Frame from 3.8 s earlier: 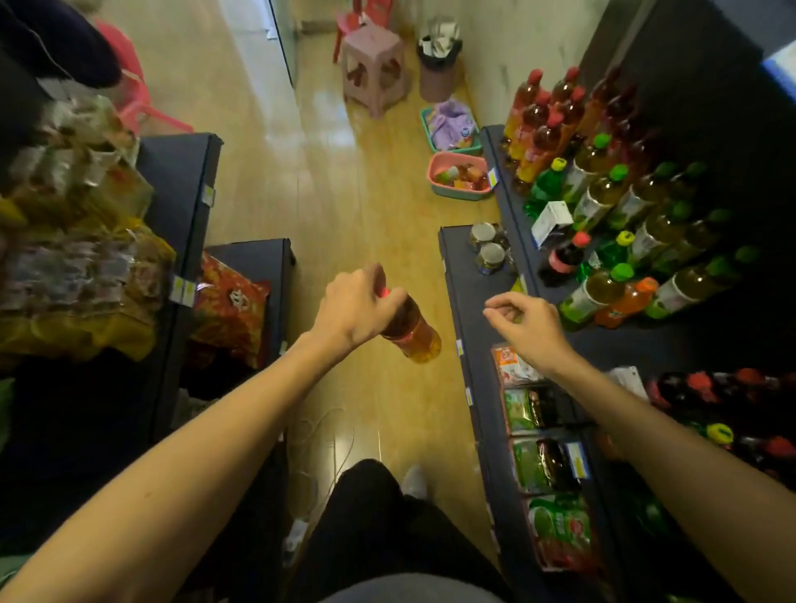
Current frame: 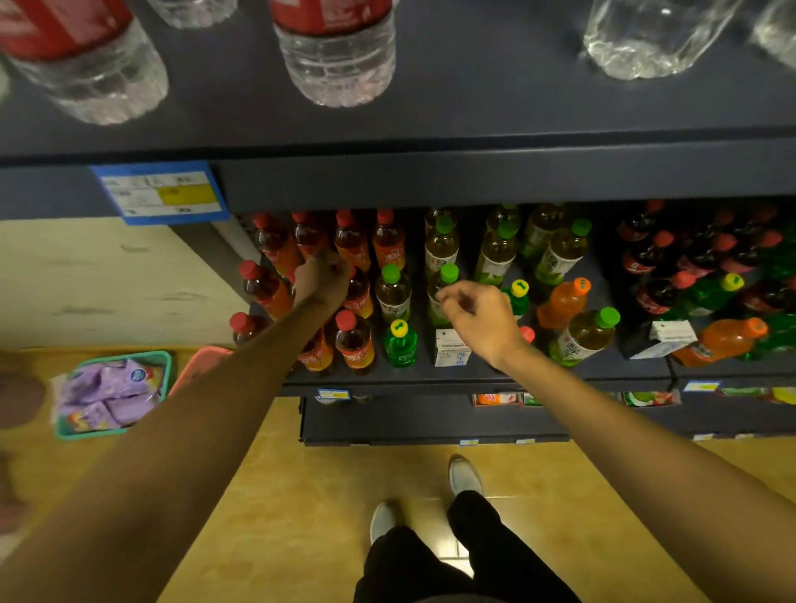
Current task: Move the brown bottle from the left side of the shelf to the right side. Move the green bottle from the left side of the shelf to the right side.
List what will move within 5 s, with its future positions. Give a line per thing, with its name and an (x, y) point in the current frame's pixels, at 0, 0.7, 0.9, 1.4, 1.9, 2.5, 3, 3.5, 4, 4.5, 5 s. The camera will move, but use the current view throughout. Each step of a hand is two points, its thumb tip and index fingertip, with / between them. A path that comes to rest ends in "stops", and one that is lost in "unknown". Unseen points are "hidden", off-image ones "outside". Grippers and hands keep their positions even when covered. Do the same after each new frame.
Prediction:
brown iced tea bottle with red cap: (321, 288) (306, 296) (306, 296) (306, 296) (306, 296) (306, 296) (306, 296) (306, 296) (306, 296) hidden hidden
green soda bottle with yellow cap: (400, 343) (400, 343) (400, 343) (400, 343) (400, 343) (399, 350) (402, 343) (510, 390) (743, 495) outside outside
left hand: (351, 262)/(358, 270) (396, 325)/(403, 325) (394, 335)/(403, 335) (346, 374)/(356, 376) (330, 372)/(338, 375) (313, 354)/(320, 358) (320, 335)/(329, 337) (431, 369)/(438, 374) (675, 431)/(683, 442) outside outside
right hand: (445, 298)/(436, 297) (490, 333)/(482, 332) (486, 319)/(478, 317) (434, 324)/(431, 321) (407, 335)/(407, 316) (395, 344)/(396, 329) (394, 332)/(402, 316) (545, 375)/(552, 363) outside outside outside

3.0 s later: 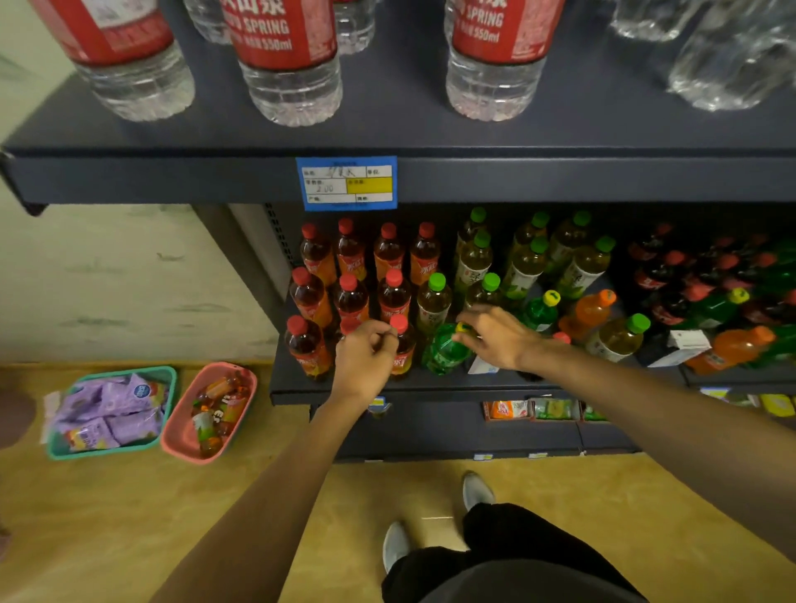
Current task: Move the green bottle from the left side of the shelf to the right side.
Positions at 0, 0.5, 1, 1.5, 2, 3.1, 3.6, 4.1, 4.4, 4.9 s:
green soda bottle with yellow cap: (448, 348) (560, 388) (777, 480) outside outside outside outside outside outside outside
left hand: (390, 333)/(397, 335) (500, 364)/(506, 369) (726, 419)/(736, 428) outside outside outside outside outside outside outside
right hand: (454, 333)/(456, 320) (610, 368)/(612, 358) outside outside outside outside outside outside outside outside

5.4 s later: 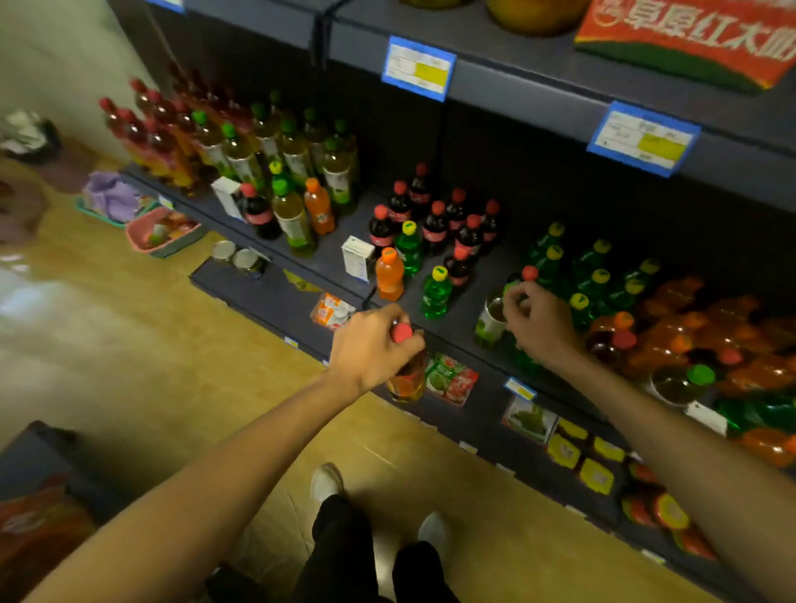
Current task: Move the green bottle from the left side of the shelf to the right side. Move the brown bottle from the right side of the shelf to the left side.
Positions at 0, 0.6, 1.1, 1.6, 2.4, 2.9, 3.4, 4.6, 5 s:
brown iced tea bottle with red cap: (405, 366) (173, 299) (100, 277) (124, 174) (186, 172) (195, 174) stops
dark cola bottle with red cap: (259, 211) (259, 211) (259, 211) (259, 211) (259, 211) (259, 211) (259, 211) (252, 213) (230, 194)
left hand: (420, 335)/(402, 331) (126, 266)/(127, 271) (61, 236)/(65, 228) (97, 129)/(92, 125) (161, 141)/(173, 136) (174, 137)/(184, 137) (171, 117)/(179, 116) (142, 116)/(142, 121) (150, 121)/(155, 123)
right hand: (505, 299)/(505, 304) (262, 225)/(265, 234) (158, 180)/(161, 186) (178, 140)/(177, 144) (199, 167)/(188, 164) (207, 169)/(204, 169) (231, 181)/(234, 184) (232, 192)/(250, 191) (205, 169)/(223, 173)

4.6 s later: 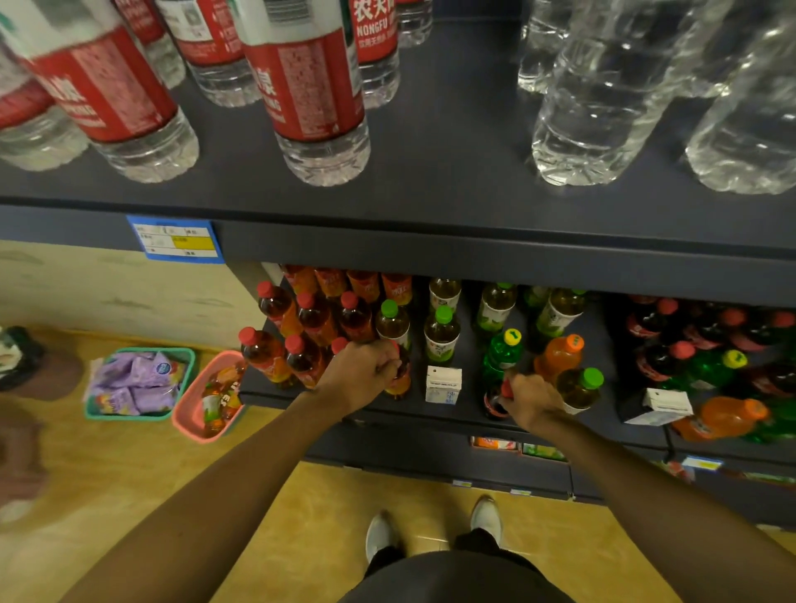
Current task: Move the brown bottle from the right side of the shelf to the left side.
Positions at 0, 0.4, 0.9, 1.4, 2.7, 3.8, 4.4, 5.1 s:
dark cola bottle with red cap: (499, 399) (503, 401) (557, 486) (740, 562) outside outside (745, 375) (713, 372)
green soda bottle with yellow cap: (710, 369) (710, 369) (710, 369) (710, 369) (709, 375) outside (764, 448) (748, 436)
left hand: (396, 360)/(393, 365) (427, 368)/(429, 367) (491, 437)/(490, 434) (642, 511)/(638, 512) (740, 367)/(747, 341) outside outside (795, 433)/(783, 407)
right hand: (499, 394)/(509, 381) (501, 395)/(516, 388) (567, 467)/(590, 473) outside outside outside (770, 370)/(760, 360) (726, 358)/(727, 358)

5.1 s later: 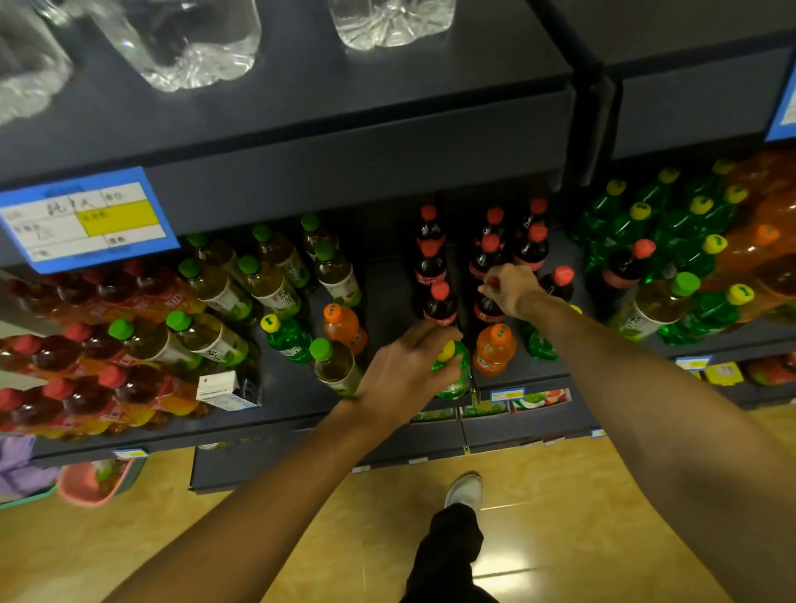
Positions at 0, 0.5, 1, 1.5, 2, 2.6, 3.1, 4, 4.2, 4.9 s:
green soda bottle with yellow cap: (451, 369) (470, 401) (608, 495) (764, 548) (761, 371) outside outside outside outside (781, 302)
brown iced tea bottle with red cap: (784, 284) (784, 284) (784, 284) (784, 284) (784, 284) (784, 284) (793, 290) outside outside outside
left hand: (460, 358)/(459, 333) (485, 380)/(466, 362) (646, 453)/(602, 424) outside/(789, 457) outside/(767, 309) outside outside outside outside outside/(788, 276)
right hand: (481, 287)/(489, 286) (505, 275)/(510, 267) (734, 378)/(719, 373) outside outside outside outside outside outside outside

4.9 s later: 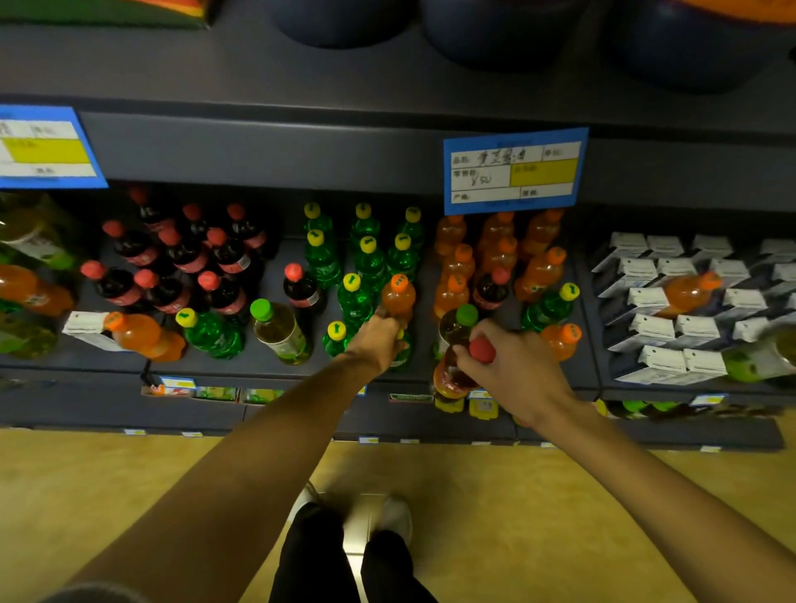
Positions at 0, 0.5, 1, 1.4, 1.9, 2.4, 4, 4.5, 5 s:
brown iced tea bottle with red cap: (458, 372) (436, 372) (221, 375) outside outside outside outside outside outside
left hand: (401, 342)/(402, 325) (375, 353)/(377, 329) (130, 395)/(136, 394) outside outside outside outside outside outside
right hand: (455, 346)/(478, 348) (416, 343)/(435, 348) (149, 337)/(190, 338) outside outside outside outside outside outside

